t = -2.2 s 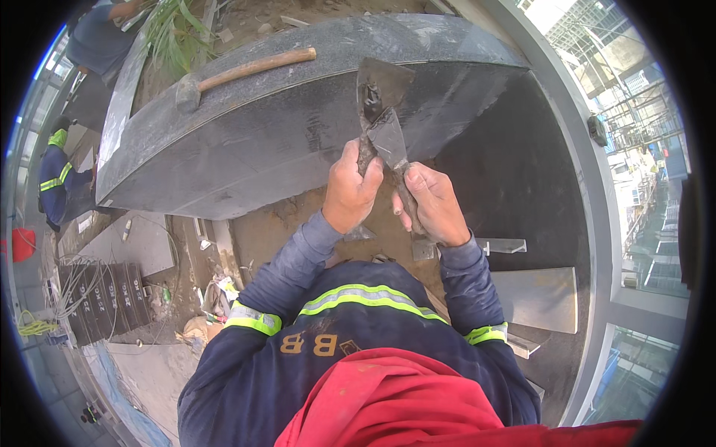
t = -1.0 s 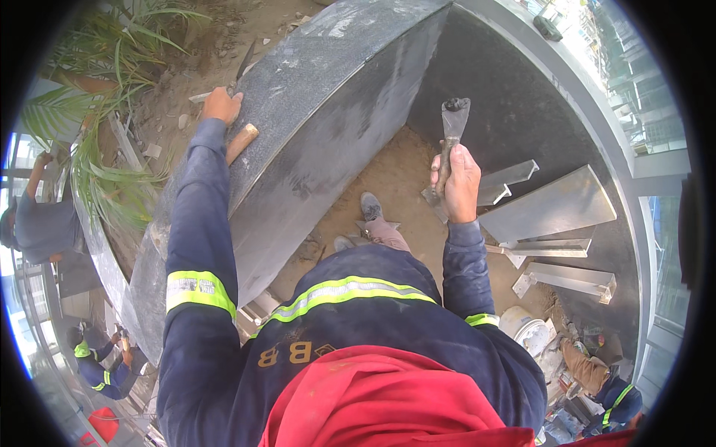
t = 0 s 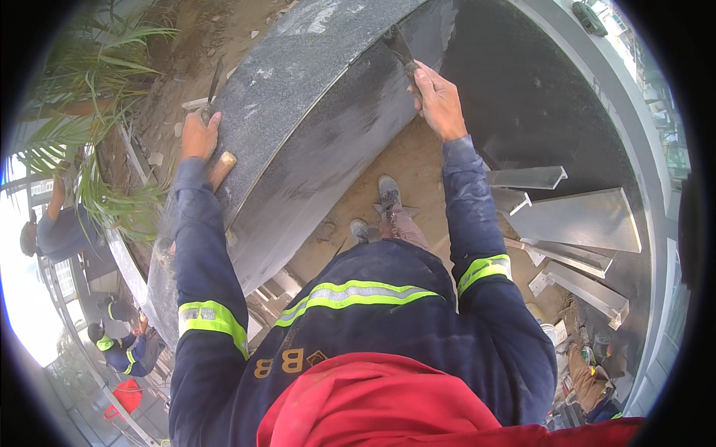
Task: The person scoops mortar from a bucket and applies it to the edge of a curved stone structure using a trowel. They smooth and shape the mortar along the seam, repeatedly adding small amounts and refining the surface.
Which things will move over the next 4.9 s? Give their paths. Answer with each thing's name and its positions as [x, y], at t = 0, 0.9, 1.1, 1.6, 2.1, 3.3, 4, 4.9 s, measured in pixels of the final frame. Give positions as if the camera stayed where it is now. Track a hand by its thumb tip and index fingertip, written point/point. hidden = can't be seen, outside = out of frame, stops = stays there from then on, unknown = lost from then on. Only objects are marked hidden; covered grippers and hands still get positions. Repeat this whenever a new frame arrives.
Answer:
narrow putty knife with worn handle: [408, 65] [369, 99] [364, 107] [377, 89] [352, 127] [330, 139] [301, 152] [345, 58]
wide-bladed putty knife: [209, 104] [218, 94] [219, 94] [221, 88] [220, 88] [219, 90] [223, 86] hidden
left hand: [217, 114]/[203, 109] [225, 107]/[210, 102] [226, 103]/[213, 99] [227, 100]/[211, 98] [226, 101]/[213, 99] [225, 101]/[209, 101] [225, 103]/[211, 101] [222, 113]/[213, 109]
right hand: [416, 72]/[409, 63] [370, 114]/[376, 96] [363, 122]/[370, 104] [372, 104]/[381, 89] [354, 141]/[363, 118] [321, 161]/[333, 137] [297, 170]/[305, 149] [350, 53]/[324, 63]

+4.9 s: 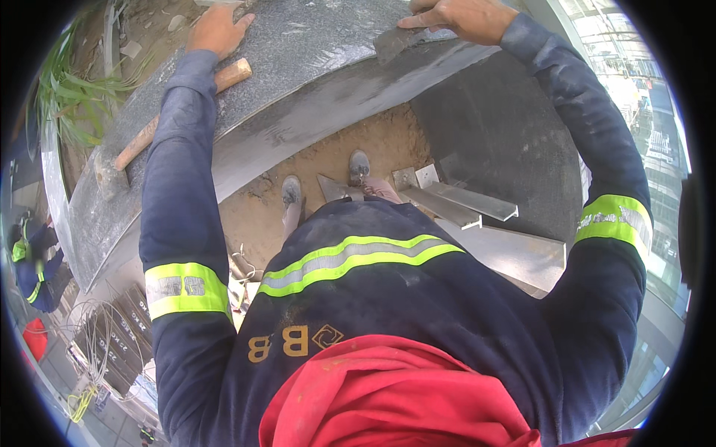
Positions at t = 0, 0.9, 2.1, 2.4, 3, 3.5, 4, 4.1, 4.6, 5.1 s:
narrow putty knife with worn handle: [418, 35] [546, 35] [387, 82] [361, 99] [328, 94] [296, 130] [294, 123] [305, 114] [314, 88] [360, 79]
wide-bladed putty knife: hidden [221, 19] [254, 3] [254, 0] [238, 4] hidden hidden hidden hidden hidden
left hand: [242, 21]/[233, 13] [228, 28]/[216, 16] [256, 11]/[242, 5] [254, 13]/[242, 3] [242, 14]/[234, 3] [255, 8]/[244, 4] [257, 8]/[245, 3] [255, 8]/[244, 2] [263, 10]/[252, 3] [238, 26]/[229, 20]
right hand: [426, 33]/[396, 26] [538, 41]/[533, 21] [380, 100]/[390, 86] [362, 120]/[368, 101] [317, 117]/[336, 96] [296, 145]/[309, 123] [285, 141]/[306, 119] [284, 137]/[304, 116] [338, 89]/[303, 73] [428, 32]/[401, 24]

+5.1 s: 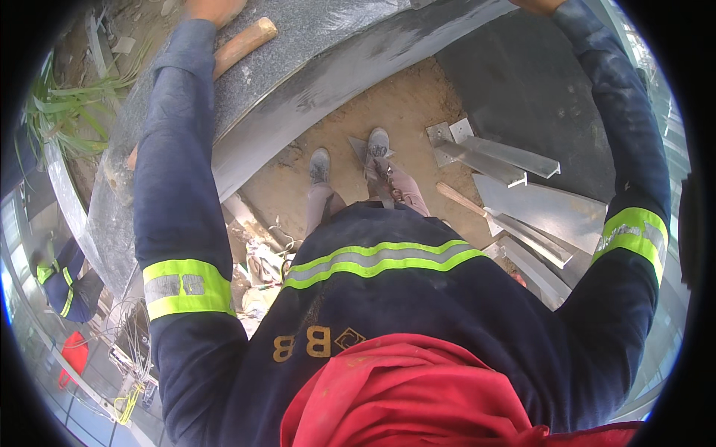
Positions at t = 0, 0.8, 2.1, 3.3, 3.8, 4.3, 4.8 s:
narrow putty knife with worn handle: [411, 30] [453, 26] [551, 153] [491, 17] [497, 18] [486, 24] [490, 32]
right hand: outside [452, 40]/[460, 25] [553, 169]/[545, 146] [487, 29]/[490, 18] [489, 30]/[494, 20] [475, 35]/[485, 26] [486, 46]/[493, 33]

